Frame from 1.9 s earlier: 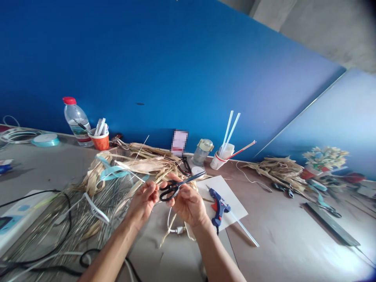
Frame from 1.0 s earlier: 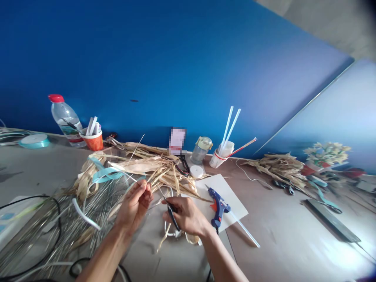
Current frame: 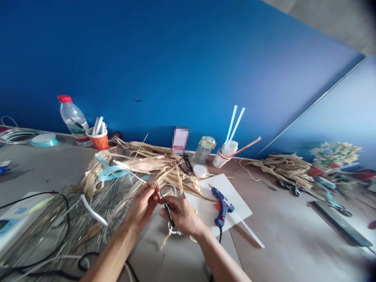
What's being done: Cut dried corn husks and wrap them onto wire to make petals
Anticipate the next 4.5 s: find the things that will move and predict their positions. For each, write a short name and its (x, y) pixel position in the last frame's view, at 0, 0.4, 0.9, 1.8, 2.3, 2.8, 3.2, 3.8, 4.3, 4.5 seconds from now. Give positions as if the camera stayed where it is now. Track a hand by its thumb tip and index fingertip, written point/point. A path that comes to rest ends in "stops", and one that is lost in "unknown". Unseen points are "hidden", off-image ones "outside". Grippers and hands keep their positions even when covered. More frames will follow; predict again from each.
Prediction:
black-handled scissors: (167, 208) (166, 206) (186, 182) (179, 183) (178, 180) stops
left hand: (158, 187)/(156, 186) (157, 186)/(156, 185) (153, 182)/(151, 182) (160, 186)/(159, 190) (162, 189)/(161, 192) (166, 192)/(166, 195) (166, 191)/(165, 198) (164, 189)/(161, 201) (160, 188)/(158, 199) (158, 200)/(159, 206)
right hand: (162, 213)/(159, 212) (164, 211)/(161, 210) (185, 192)/(188, 180) (183, 203)/(177, 195) (173, 193)/(165, 187) (166, 188)/(166, 201) (169, 189)/(167, 199) (168, 193)/(165, 201) (175, 187)/(172, 192) (177, 185)/(174, 192)

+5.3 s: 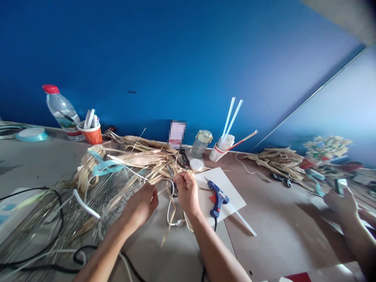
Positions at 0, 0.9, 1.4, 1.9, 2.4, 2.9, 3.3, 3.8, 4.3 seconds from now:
left hand: (154, 195)/(156, 198) (167, 190)/(170, 190) (164, 189)/(166, 177) (163, 186)/(164, 180) (166, 189)/(168, 187) (166, 188)/(168, 184) (156, 184)/(158, 180) (157, 184)/(157, 180) (159, 189)/(161, 182)
right hand: (178, 175)/(175, 182) (171, 181)/(168, 186) (168, 179)/(168, 187) (169, 179)/(166, 188) (169, 184)/(160, 183) (172, 185)/(167, 185) (170, 184)/(162, 183) (168, 190)/(166, 193) (168, 183)/(167, 185)

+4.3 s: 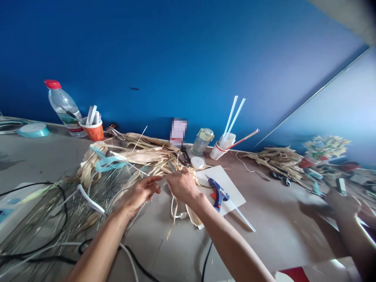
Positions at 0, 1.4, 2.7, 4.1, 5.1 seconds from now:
right hand: (170, 180)/(169, 182) (169, 180)/(165, 179) (176, 179)/(172, 174) (176, 179)/(174, 178) (172, 181)/(166, 179)

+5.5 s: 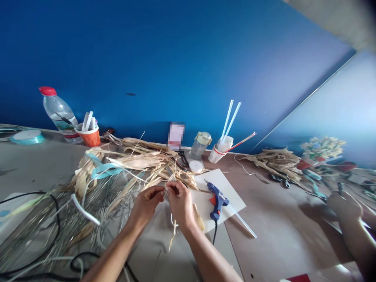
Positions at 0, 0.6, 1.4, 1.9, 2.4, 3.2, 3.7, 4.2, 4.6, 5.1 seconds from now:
blue hot glue gun: (218, 198) (218, 198) (218, 198) (221, 199) (220, 196) (189, 188) (181, 194) (181, 197) (178, 199) (179, 200)
left hand: (165, 191)/(168, 189) (165, 192)/(167, 193) (156, 184)/(155, 184) (157, 184)/(156, 183) (158, 185)/(157, 184) (157, 184)/(156, 185) stops
right hand: (169, 188)/(164, 186) (169, 189)/(164, 189) (222, 204)/(222, 213) (216, 203)/(220, 209) (221, 198)/(218, 198) (186, 202)/(180, 195) (175, 204)/(171, 202) (175, 206)/(176, 206) (173, 207)/(177, 209) (174, 208)/(177, 209)

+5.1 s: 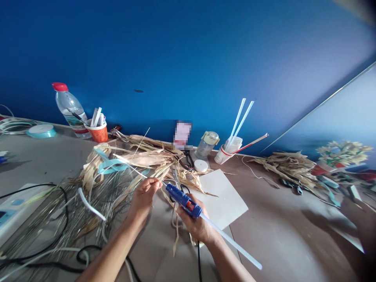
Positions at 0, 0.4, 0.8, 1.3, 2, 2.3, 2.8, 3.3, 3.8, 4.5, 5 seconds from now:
blue hot glue gun: (185, 201) (185, 202) (182, 202) (180, 200) (180, 198) (179, 199) stops

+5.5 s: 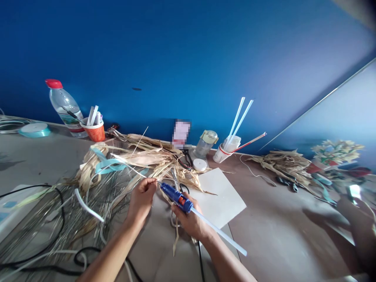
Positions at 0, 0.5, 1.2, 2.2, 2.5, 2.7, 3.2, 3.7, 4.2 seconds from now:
blue hot glue gun: (177, 198) (179, 197) (191, 193) (216, 198) (220, 197) (220, 200) (218, 199) (215, 200) (215, 200)
right hand: (174, 206)/(178, 206) (174, 205)/(178, 206) (185, 201)/(182, 203) (219, 202)/(214, 207) (222, 203)/(217, 203) (224, 208)/(218, 206) (222, 197)/(215, 200) (223, 204)/(218, 216) (182, 187)/(180, 186)

